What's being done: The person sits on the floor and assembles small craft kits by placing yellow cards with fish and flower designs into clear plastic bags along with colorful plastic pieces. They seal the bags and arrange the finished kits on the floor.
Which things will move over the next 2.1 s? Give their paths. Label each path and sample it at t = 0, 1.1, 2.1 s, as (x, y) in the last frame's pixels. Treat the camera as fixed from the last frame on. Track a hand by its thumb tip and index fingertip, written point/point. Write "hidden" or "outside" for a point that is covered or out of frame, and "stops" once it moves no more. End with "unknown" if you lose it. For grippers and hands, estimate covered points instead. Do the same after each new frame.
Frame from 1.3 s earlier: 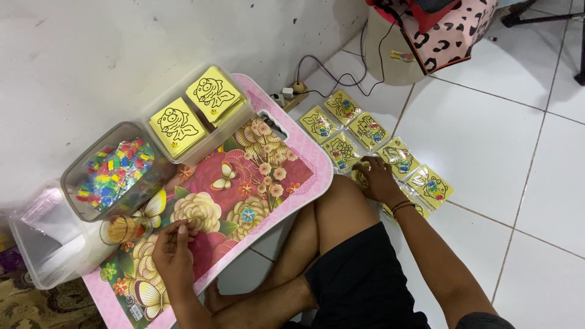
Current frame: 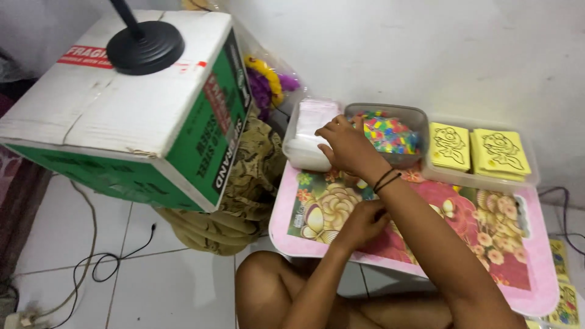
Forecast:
small clear plastic bag: hidden (385, 189) (416, 221)
left hand: (389, 219)/(390, 215) (365, 199)/(384, 196) (402, 234)/(402, 225)
right hand: (322, 148)/(319, 137) (406, 219)/(405, 217) (429, 233)/(450, 204)

